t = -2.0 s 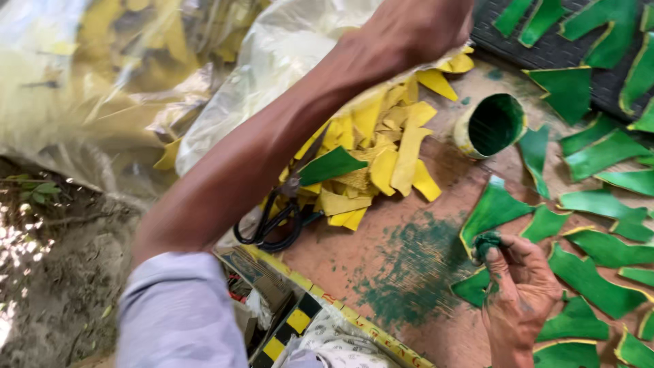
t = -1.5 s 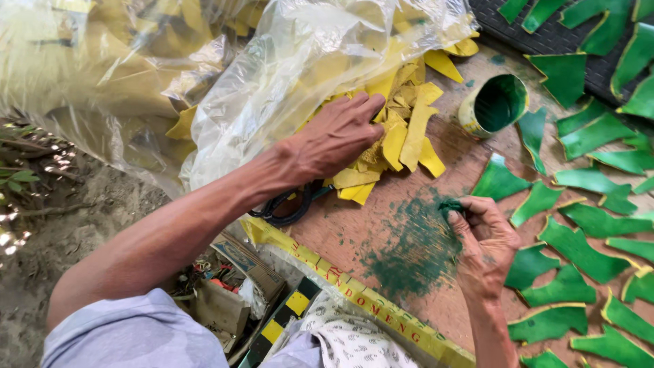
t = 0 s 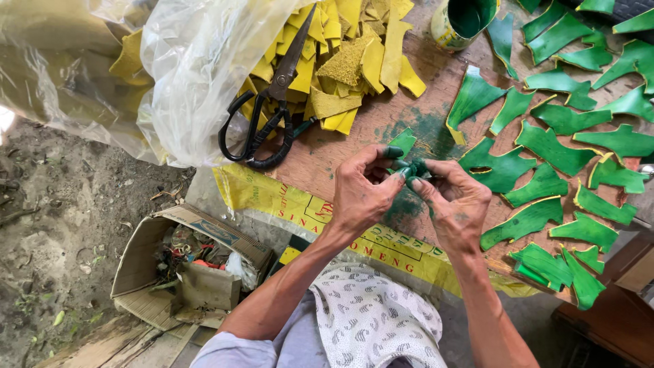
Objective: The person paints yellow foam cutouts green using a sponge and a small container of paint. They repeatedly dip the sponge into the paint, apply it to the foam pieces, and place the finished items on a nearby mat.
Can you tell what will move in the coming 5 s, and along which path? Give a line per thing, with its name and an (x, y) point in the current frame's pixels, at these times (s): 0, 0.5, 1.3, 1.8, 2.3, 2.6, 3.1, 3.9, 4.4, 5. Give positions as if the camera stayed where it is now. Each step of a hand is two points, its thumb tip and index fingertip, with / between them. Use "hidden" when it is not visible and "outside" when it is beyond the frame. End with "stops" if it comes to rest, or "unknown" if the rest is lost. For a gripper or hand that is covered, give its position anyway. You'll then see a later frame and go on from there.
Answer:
green-stained sponge: (414, 171) (411, 172) (381, 168) (382, 171) (381, 176) (379, 174) (379, 175) (417, 167) (383, 180) (374, 190)
green tapered cutout with narrow stem: (403, 144) (391, 150) (391, 147) (399, 144) (399, 144) (398, 144) (399, 145) (389, 160) (395, 154) (386, 165)
left hand: (401, 174)/(399, 153) (356, 176)/(357, 147) (357, 181)/(356, 158) (359, 183)/(354, 151) (351, 181)/(343, 143) (357, 184)/(346, 147) (354, 187)/(341, 143) (359, 189)/(349, 152) (359, 192)/(347, 161) (349, 199)/(341, 175)
right hand: (418, 180)/(424, 164) (414, 174)/(418, 164) (382, 170)/(380, 160) (378, 172)/(379, 164) (377, 172)/(379, 166) (374, 172)/(376, 167) (373, 174)/(376, 168) (412, 167)/(418, 158) (377, 174)/(379, 171) (372, 186)/(372, 180)

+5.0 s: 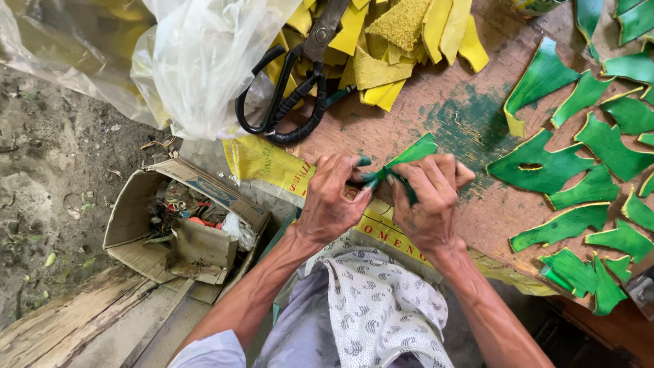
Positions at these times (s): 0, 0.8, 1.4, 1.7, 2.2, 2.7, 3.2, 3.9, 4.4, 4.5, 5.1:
green-stained sponge: (400, 182) (426, 182) (443, 173) (425, 177) (430, 159) (425, 162) (463, 160) (435, 177) (434, 162) (407, 182) (394, 185)
green tapered cutout with narrow stem: (414, 153) (408, 167) (408, 161) (408, 149) (409, 149) (409, 149) (415, 161) (413, 172) (408, 172) (418, 161) (418, 163)
left hand: (368, 188)/(364, 161) (367, 184)/(359, 168) (371, 185)/(362, 172) (375, 183)/(365, 175) (375, 185)/(366, 177) (375, 186)/(366, 179) (376, 186)/(367, 179) (372, 186)/(364, 176) (370, 188)/(363, 179) (369, 188)/(365, 178) (361, 187)/(365, 164)
right hand: (397, 176)/(399, 171) (411, 172)/(417, 169) (426, 166)/(431, 164) (408, 172)/(415, 168) (406, 161)/(414, 158) (405, 158)/(410, 158) (442, 159)/(449, 158) (425, 170)/(427, 172) (415, 164)/(420, 164) (403, 174)/(410, 170) (393, 184)/(397, 178)

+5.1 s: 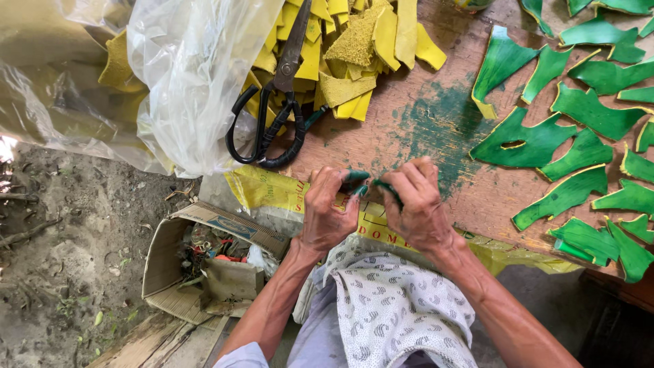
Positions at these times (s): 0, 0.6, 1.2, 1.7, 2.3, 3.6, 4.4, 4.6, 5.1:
green-stained sponge: (386, 188) (429, 183) (389, 176) (393, 173) (419, 143) (437, 141) (433, 130) (460, 125) (542, 112)
green tapered cutout with narrow stem: (404, 163) (405, 164) (406, 151) (410, 150) (393, 165) (394, 166) (396, 160) (387, 173) (429, 100)
left hand: (356, 196)/(354, 174) (373, 183)/(370, 162) (353, 186)/(346, 160) (360, 188)/(353, 159) (361, 196)/(353, 178) (361, 200)/(352, 192) (360, 196)/(351, 187) (359, 194)/(351, 185) (385, 140)/(388, 123)
right hand: (386, 188)/(387, 181) (425, 178)/(429, 175) (381, 177)/(383, 171) (385, 169)/(389, 164) (395, 153)/(401, 153) (415, 155)/(419, 156) (411, 136)/(412, 141) (415, 139)/(409, 143) (536, 115)/(553, 107)

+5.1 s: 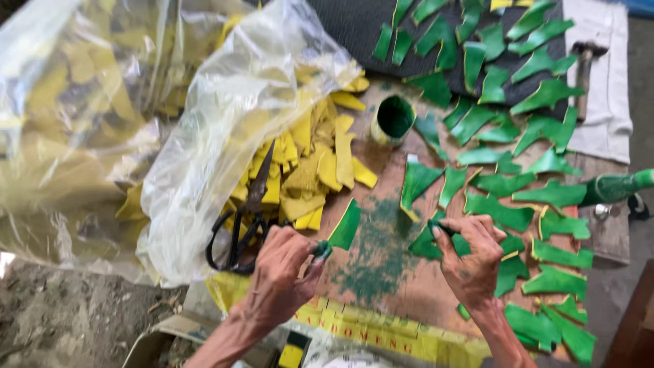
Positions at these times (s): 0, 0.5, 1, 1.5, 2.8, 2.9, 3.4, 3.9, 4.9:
green-stained sponge: (437, 227) (462, 170) (474, 168) (481, 166) (444, 310) (447, 312) (486, 355) (542, 365) (456, 312)
green tapered cutout with narrow stem: (345, 227) (434, 4) outside outside stops
broad green cutout with notched end: (531, 325) (531, 325) (531, 325) (531, 325) (531, 325) (531, 325) (531, 325) (517, 340) (352, 299)
green pointed triangular cutout: (574, 337) (574, 337) (574, 337) (574, 337) (574, 337) (574, 337) (574, 337) (574, 337) (389, 306)
left hand: (319, 257)/(315, 246) outside outside outside (443, 314)/(441, 298) (442, 316)/(439, 298) (457, 339)/(466, 327) (469, 336)/(499, 319) (318, 321)/(319, 307)
right hand: (435, 229)/(443, 223) (459, 175)/(467, 167) (472, 172)/(483, 162) (481, 172)/(487, 163) (451, 318)/(452, 306) (453, 325)/(454, 312) (489, 363)/(495, 353) outside/(548, 364) (459, 320)/(463, 308)

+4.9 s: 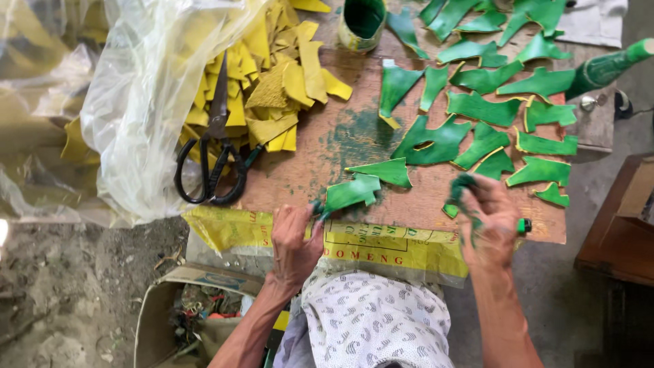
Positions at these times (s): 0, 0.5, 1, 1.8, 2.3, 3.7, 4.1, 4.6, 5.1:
green-stained sponge: (463, 186) (402, 181) (386, 178) (435, 182) (593, 237) hidden (429, 159) (426, 144) (412, 116)
broad green cutout with notched end: (353, 192) (348, 190) (326, 186) (322, 192) (319, 195) (319, 195) (319, 195) (325, 198) (362, 189)
green pointed triangular cutout: (386, 171) (345, 162) (345, 162) (377, 149) (407, 144) outside outside hidden hidden
bright green lighter: (522, 226) (522, 226) (522, 226) (522, 226) (522, 226) (490, 232) (48, 89) hidden hidden
left hand: (322, 219)/(318, 204) (313, 221)/(311, 203) (289, 212)/(290, 195) (330, 176)/(338, 150) (352, 163)/(357, 141) (475, 227)/(487, 214) (68, 96)/(41, 89) (279, 221)/(271, 194) (319, 217)/(312, 203)
right hand: (467, 193)/(470, 181) (406, 182)/(408, 172) (387, 182)/(389, 172) (439, 185)/(443, 176) (596, 236)/(604, 234) unknown

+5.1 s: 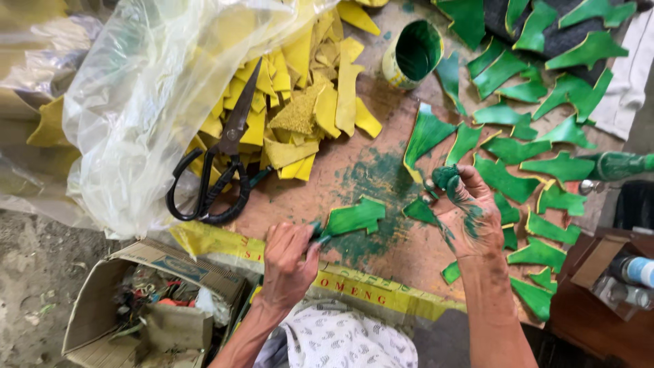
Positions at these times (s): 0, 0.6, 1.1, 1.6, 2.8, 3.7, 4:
green-stained sponge: (445, 177) hidden hidden (435, 56) (369, 196) (348, 228) (351, 226)
broad green cutout with notched end: (356, 217) (366, 204) (372, 204) (370, 205) (365, 198) (368, 190) (361, 192)
left hand: (316, 244)/(315, 230) (325, 227)/(319, 220) (329, 225)/(324, 215) (329, 226)/(326, 215) (325, 233)/(319, 220) (310, 236)/(298, 216) (317, 241)/(304, 215)
right hand: (460, 185)/(459, 172) (441, 67)/(447, 54) (433, 73)/(430, 58) (430, 71)/(431, 53) (372, 199)/(375, 189) (341, 226)/(346, 220) (343, 220)/(348, 216)

